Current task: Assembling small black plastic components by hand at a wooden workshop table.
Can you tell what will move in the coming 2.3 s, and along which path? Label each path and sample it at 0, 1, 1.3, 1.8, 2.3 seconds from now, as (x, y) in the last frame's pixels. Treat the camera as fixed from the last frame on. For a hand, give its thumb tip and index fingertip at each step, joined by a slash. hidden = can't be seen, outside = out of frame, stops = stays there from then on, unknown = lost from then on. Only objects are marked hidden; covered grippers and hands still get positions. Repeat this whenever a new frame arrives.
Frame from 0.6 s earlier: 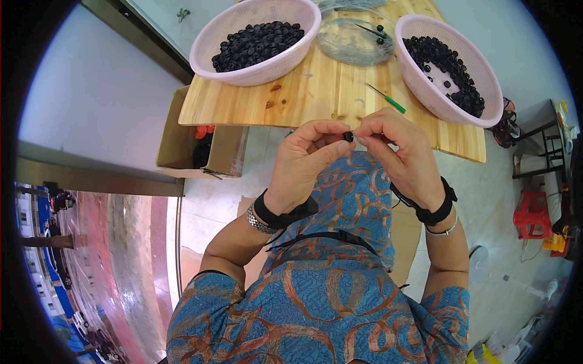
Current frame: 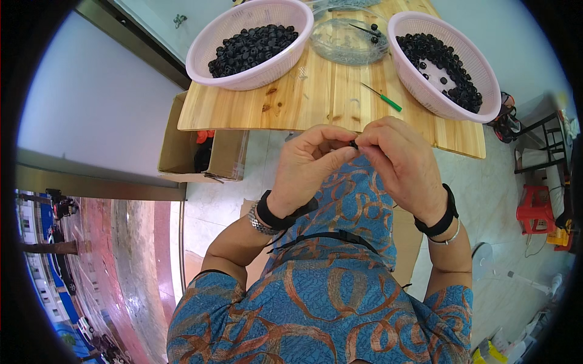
small black plastic component: (353, 144) (349, 143) (346, 151) (345, 126) (357, 123)
round black plastic cap: hidden hidden hidden (433, 80) (368, 131)
left hand: (350, 153)/(351, 136) (338, 142)/(349, 136) (337, 150)/(345, 144) (335, 131)/(340, 117) (349, 128)/(358, 115)
right hand: (370, 149)/(373, 143) (452, 88)/(453, 81) (445, 86)/(446, 80) (436, 87)/(428, 72) (375, 141)/(373, 125)

